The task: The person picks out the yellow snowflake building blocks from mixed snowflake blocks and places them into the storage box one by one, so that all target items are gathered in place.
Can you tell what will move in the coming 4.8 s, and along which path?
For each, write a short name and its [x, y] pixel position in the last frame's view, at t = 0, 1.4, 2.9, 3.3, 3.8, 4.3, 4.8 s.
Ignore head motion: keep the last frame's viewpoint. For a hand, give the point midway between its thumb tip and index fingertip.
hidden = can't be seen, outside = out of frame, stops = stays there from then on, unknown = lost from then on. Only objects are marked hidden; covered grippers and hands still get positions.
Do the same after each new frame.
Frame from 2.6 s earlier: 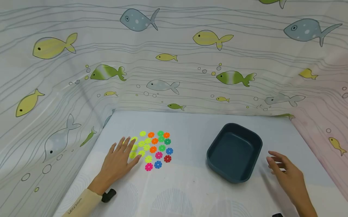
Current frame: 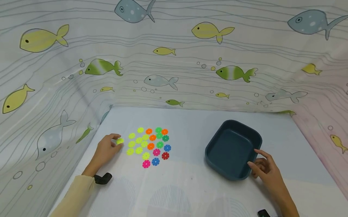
yellow snowflake block: [120, 141] [121, 142] [122, 141] [125, 140] [130, 138] [135, 139] [140, 137]
left hand: [117, 141] [118, 143] [119, 143] [123, 141] [128, 140] [133, 140] [137, 139]

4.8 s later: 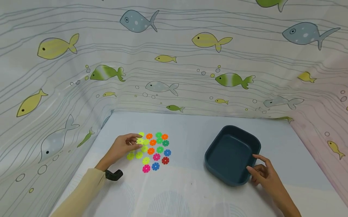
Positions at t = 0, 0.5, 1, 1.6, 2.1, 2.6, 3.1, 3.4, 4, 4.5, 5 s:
yellow snowflake block: [140, 141] [145, 140] [149, 138] [156, 138] [161, 138] [167, 137] [174, 137] [178, 135] [191, 133] [206, 134] [217, 135]
left hand: [138, 143] [142, 142] [147, 140] [154, 140] [159, 139] [165, 139] [172, 138] [177, 137] [190, 135] [205, 136] [217, 136]

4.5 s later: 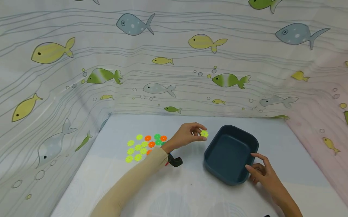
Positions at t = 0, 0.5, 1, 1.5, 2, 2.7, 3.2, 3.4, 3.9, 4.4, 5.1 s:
yellow snowflake block: [204, 134] [215, 135] [225, 135] [237, 140] [244, 141] [246, 143] [247, 146] [246, 147] [244, 148] stops
left hand: [203, 136] [215, 136] [225, 137] [237, 142] [245, 143] [246, 145] [247, 148] [246, 149] [244, 150] [244, 149] [244, 144]

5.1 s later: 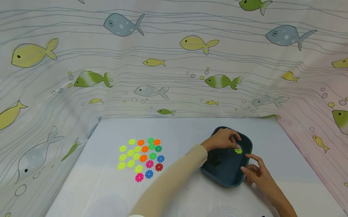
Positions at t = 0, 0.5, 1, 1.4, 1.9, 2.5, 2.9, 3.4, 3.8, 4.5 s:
left hand: [238, 145] [231, 144] [218, 148] [207, 147] [188, 149] [166, 154] [156, 158] [143, 155] [130, 152] [120, 149]

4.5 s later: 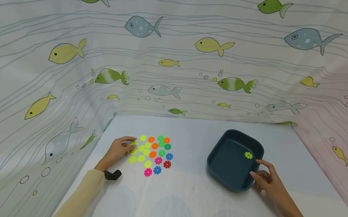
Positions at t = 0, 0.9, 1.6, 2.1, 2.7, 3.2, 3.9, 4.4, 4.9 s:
yellow snowflake block: [134, 143] [135, 144] [134, 144] [133, 145] [137, 142] [145, 140] [153, 141] [157, 142] [164, 142]
left hand: [132, 144] [131, 143] [133, 146] [132, 146] [135, 144] [143, 142] [150, 143] [155, 143] [161, 143]

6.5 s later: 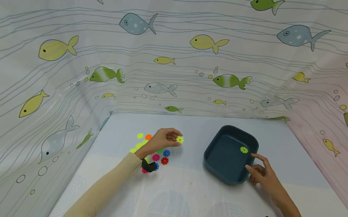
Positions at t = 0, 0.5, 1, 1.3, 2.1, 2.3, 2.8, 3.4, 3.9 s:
yellow snowflake block: [180, 139] [187, 140] [195, 141] [199, 140] [215, 139] [219, 138] [226, 137] [233, 140] [237, 145]
left hand: [178, 142] [185, 141] [193, 142] [198, 142] [213, 141] [217, 139] [225, 139] [232, 141] [237, 147]

